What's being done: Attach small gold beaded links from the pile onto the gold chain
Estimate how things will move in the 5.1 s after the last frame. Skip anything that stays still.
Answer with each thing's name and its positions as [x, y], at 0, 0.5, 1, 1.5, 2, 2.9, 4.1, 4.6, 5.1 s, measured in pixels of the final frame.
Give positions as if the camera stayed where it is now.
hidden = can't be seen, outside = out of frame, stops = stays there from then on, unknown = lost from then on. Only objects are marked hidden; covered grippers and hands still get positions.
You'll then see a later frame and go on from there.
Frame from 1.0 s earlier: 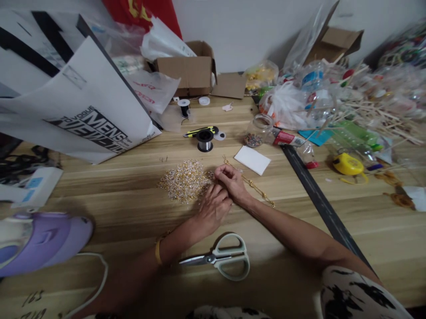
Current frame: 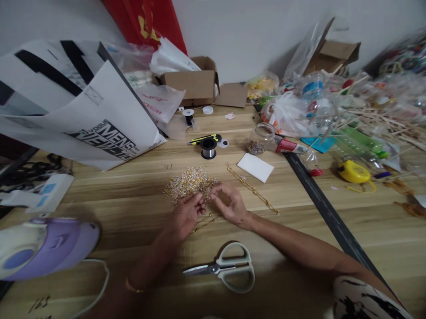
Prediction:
small gold beaded link: [210, 195] [205, 201] [204, 200] [204, 200] [205, 200] [205, 200] [205, 200] [205, 200] [202, 199]

